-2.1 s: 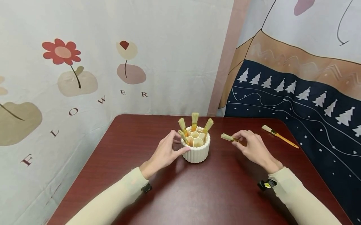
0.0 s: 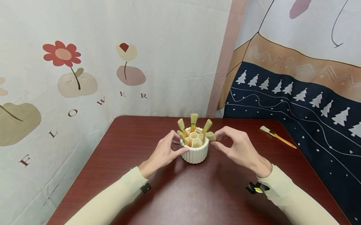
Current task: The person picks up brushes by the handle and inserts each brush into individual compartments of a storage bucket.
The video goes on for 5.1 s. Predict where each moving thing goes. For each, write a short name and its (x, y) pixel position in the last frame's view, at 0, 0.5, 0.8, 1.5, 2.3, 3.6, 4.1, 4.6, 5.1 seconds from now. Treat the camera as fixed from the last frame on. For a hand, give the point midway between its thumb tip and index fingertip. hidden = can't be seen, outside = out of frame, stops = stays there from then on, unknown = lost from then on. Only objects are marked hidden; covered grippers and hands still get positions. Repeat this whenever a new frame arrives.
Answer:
orange-handled paintbrush: (212, 138) (209, 138) (207, 138) (204, 138) (199, 138) (195, 143) (195, 144) (189, 142) (189, 142)
right hand: (209, 142) (205, 141) (203, 141) (200, 140) (196, 142) (194, 145) (194, 146) (200, 144) (213, 141)

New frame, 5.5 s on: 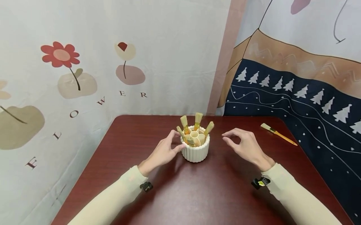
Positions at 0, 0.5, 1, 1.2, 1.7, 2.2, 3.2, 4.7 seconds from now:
orange-handled paintbrush: (278, 134) (278, 134) (278, 134) (278, 134) (275, 132) (273, 133) (267, 137) (231, 131)
left hand: (178, 141) (177, 139) (178, 144) (178, 146) (180, 148) stops
right hand: (219, 138) (228, 133) (246, 132) (253, 130) (265, 127) (270, 132) (262, 138) (227, 130)

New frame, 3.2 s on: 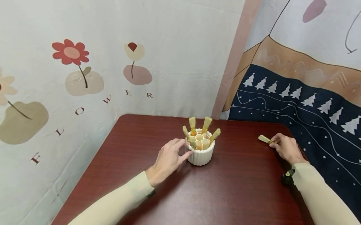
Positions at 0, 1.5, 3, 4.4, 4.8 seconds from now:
orange-handled paintbrush: (273, 144) (239, 136) (212, 143) (206, 145) (206, 145)
right hand: (267, 144) (233, 135) (208, 146) (205, 147) (208, 148)

